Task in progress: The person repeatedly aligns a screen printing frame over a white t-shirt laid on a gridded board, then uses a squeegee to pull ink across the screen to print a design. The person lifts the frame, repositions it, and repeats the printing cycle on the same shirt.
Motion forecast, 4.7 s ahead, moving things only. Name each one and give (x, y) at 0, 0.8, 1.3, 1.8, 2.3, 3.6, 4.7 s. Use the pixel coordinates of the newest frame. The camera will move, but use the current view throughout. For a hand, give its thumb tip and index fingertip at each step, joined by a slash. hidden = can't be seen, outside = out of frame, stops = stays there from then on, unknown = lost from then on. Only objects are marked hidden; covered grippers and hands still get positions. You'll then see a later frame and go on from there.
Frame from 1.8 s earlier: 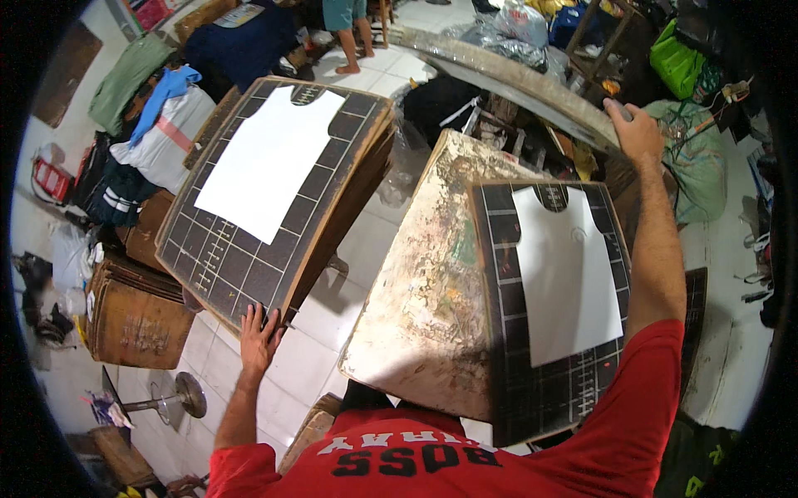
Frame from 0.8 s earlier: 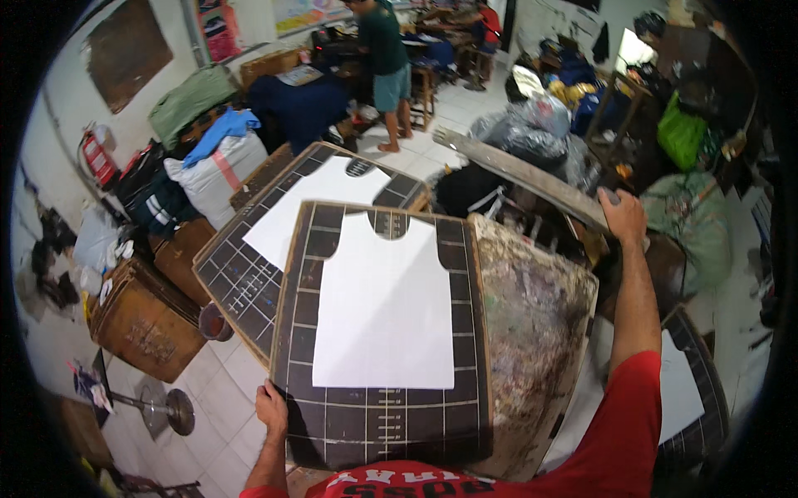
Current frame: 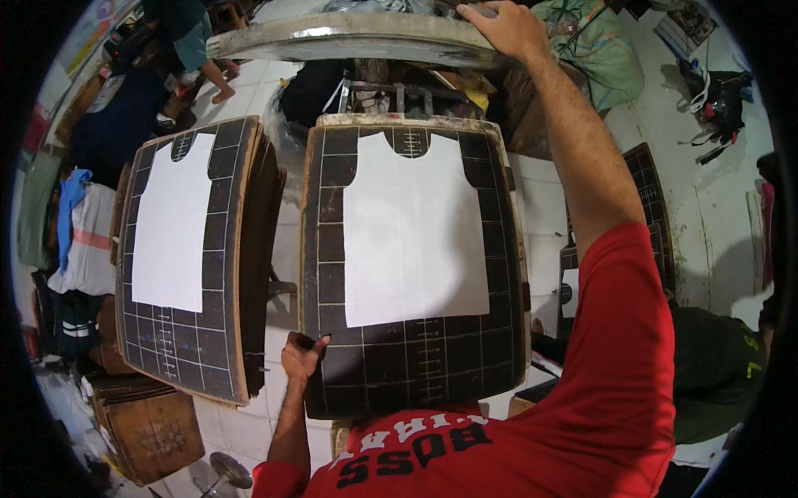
screen printing frame: (368, 35) (356, 58) (374, 153) (372, 158) (372, 158) (348, 94) (362, 53)
small grey squeegee: (484, 11) (480, 38) (438, 192) (437, 180) (437, 173) (478, 77) (494, 33)
gridded board with white shirt: (178, 251) (178, 251) (178, 251) (178, 251) (178, 251) (178, 251) (236, 289)
left hand: (328, 339)/(304, 341) (298, 258)/(278, 248) (262, 206)/(272, 214) (277, 223)/(277, 231) (278, 221)/(278, 228) (215, 216)/(210, 206) (310, 399)/(298, 381)
right hand: (463, 14)/(489, 10) (456, 42)/(482, 35) (430, 199)/(442, 190) (441, 187)/(440, 174) (440, 179)/(439, 164) (454, 81)/(484, 69) (469, 31)/(502, 25)

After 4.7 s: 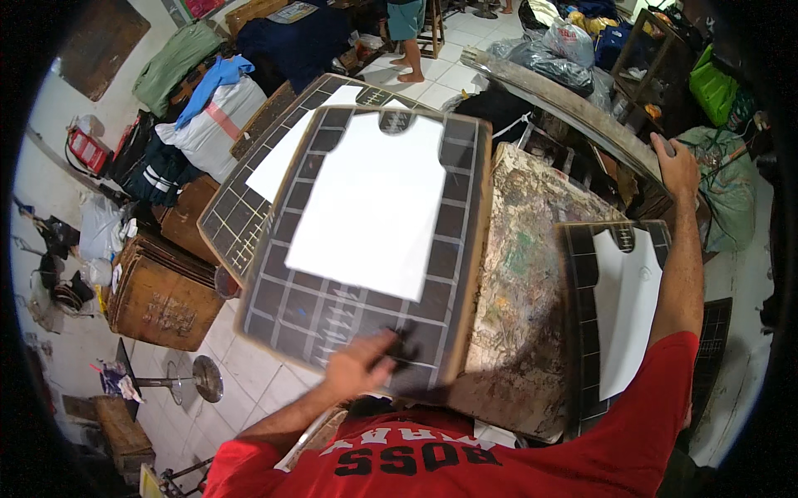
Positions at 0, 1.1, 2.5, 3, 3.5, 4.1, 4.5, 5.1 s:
screen printing frame: (567, 110) (574, 105) (548, 187) (530, 201) (530, 201) (532, 200) (544, 190) (558, 113)
small grey squeegee: (667, 146) (666, 134) (586, 247) (565, 259) (576, 231) (565, 260) (584, 252) (657, 154)
gridded board with white shirt: (364, 239) (516, 303) (523, 295) stops
left hand: (375, 367)/(376, 346) (401, 355)/(377, 348) (425, 152)/(437, 163) (427, 207)/(419, 214) (430, 204)/(423, 213) (431, 205)/(424, 213) (436, 169)/(437, 175) (318, 299)/(318, 279)
right hand: (652, 136)/(673, 141) (650, 129)/(668, 132) (575, 245)/(594, 245) (566, 265)/(571, 254) (575, 237)/(581, 224) (573, 265)/(573, 256) (571, 252)/(590, 252) (644, 148)/(664, 148)

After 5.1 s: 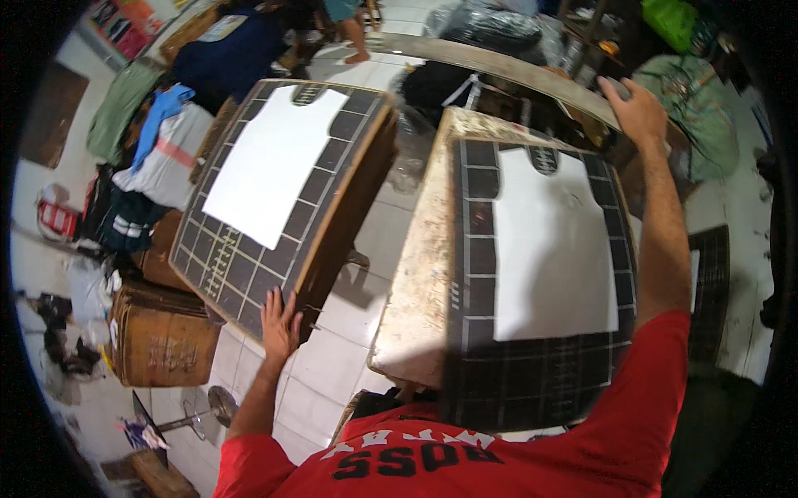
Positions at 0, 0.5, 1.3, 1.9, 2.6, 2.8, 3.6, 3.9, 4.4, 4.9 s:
screen printing frame: (499, 65) (510, 63) (515, 50) (510, 54) (520, 61) (526, 65) (502, 147) (493, 162) stops
small grey squeegee: (618, 88) (625, 84) (626, 75) (622, 69) hidden hidden (555, 202) (541, 207) (548, 169) (547, 173)
gridded board with white shirt: (268, 197) (263, 194) (389, 250) (503, 265) (503, 267) (503, 267) (511, 259) stops
left hand: (295, 310)/(290, 289) (264, 333)/(268, 303) (287, 358)/(296, 375) (393, 340)/(366, 335) (389, 345)/(360, 338) (391, 343)/(361, 334) (365, 140)/(380, 148) (380, 186)/(379, 194) stops
right hand: (602, 84)/(625, 81) (608, 76)/(630, 76) (607, 70)/(631, 69) (607, 66)/(626, 69) (609, 44)/(631, 59) (609, 41)/(631, 55) (541, 205)/(562, 200) (541, 214)/(546, 207) (548, 179)/(551, 165) (551, 182)/(553, 169)

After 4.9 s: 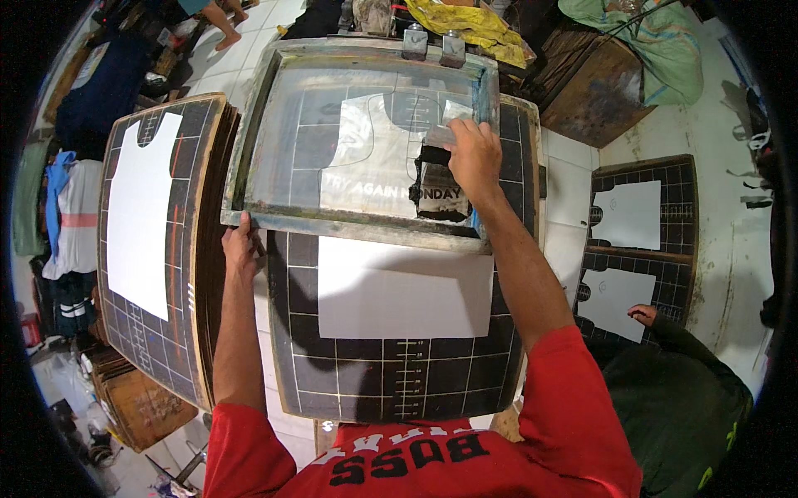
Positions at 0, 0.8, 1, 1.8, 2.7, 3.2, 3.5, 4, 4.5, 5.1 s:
screen printing frame: (364, 137) (333, 98) (290, 49) outside outside (406, 19) (329, 20) outside (361, 135) (364, 142)
small grey squeegee: (444, 137) (484, 146) (526, 33) outside outside hidden hidden hidden (439, 201) (428, 161)
gridded board with white shirt: (148, 242) (148, 242) (148, 242) (146, 254) (282, 293) (386, 281) (405, 276) (403, 266) (405, 274) (405, 274)
left hand: (246, 211)/(247, 221) (170, 155)/(189, 146) (162, 218)/(164, 202) (186, 383)/(175, 361) (250, 409)/(259, 421) (287, 369)/(265, 367) (305, 365)/(277, 363) (299, 338)/(266, 325) (229, 193)/(242, 196) (244, 206)/(246, 214)
right hand: (451, 147)/(451, 130) (448, 144)/(497, 142) (483, 35)/(542, 21) outside outside outside outside outside (428, 211)/(446, 202) (434, 168)/(425, 154)

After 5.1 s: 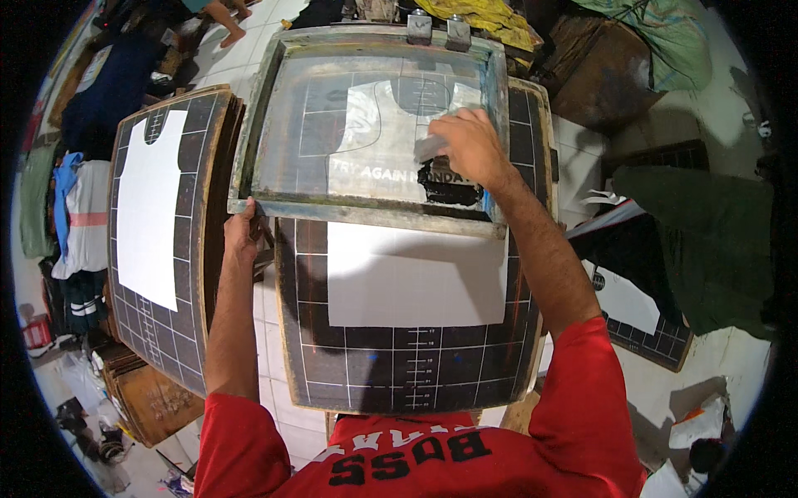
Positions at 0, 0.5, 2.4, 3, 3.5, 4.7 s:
screen printing frame: (372, 127) (373, 127) (374, 125) (371, 123) outside outside
small grey squeegee: (436, 144) (453, 168) (454, 154) (455, 203) hidden outside
gridded board with white shirt: (156, 237) (156, 237) (156, 237) (156, 237) (156, 237) (259, 292)
left hand: (251, 196)/(254, 204) (253, 194)/(256, 206) (240, 198)/(247, 203) (228, 186)/(235, 190) (174, 228)/(176, 220) (269, 385)/(240, 379)
right hand: (443, 152)/(434, 136) (461, 181)/(462, 168) (465, 167)/(465, 141) (465, 211)/(468, 192) outside outside

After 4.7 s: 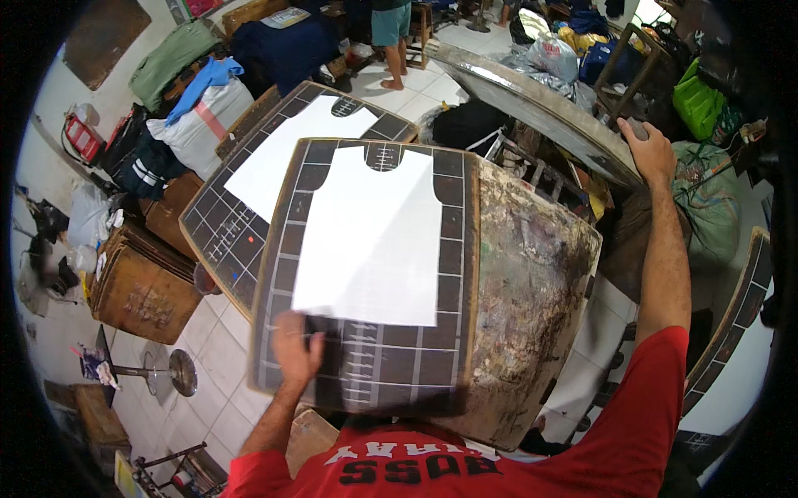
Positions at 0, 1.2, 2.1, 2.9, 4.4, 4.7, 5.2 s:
screen printing frame: (542, 106) (539, 120) (522, 173) (494, 210) (504, 208) (530, 176) (524, 118)
small grey squeegee: (637, 128) hidden (585, 214) (543, 228) (533, 270) (594, 216) (629, 157)
gridded board with white shirt: (365, 268) (480, 306) (489, 301) stops
left hand: (318, 338)/(300, 317) (365, 335)/(342, 324) (372, 151)/(389, 152) (391, 212)/(384, 220) (392, 193)/(391, 196) (389, 134)/(378, 126) (267, 307)/(269, 288)
right hand: (620, 122)/(642, 125) (624, 117)/(644, 133) (570, 208)/(593, 212) (541, 234)/(547, 227) (517, 279)/(539, 269) (579, 209)/(599, 216) (610, 151)/(636, 151)

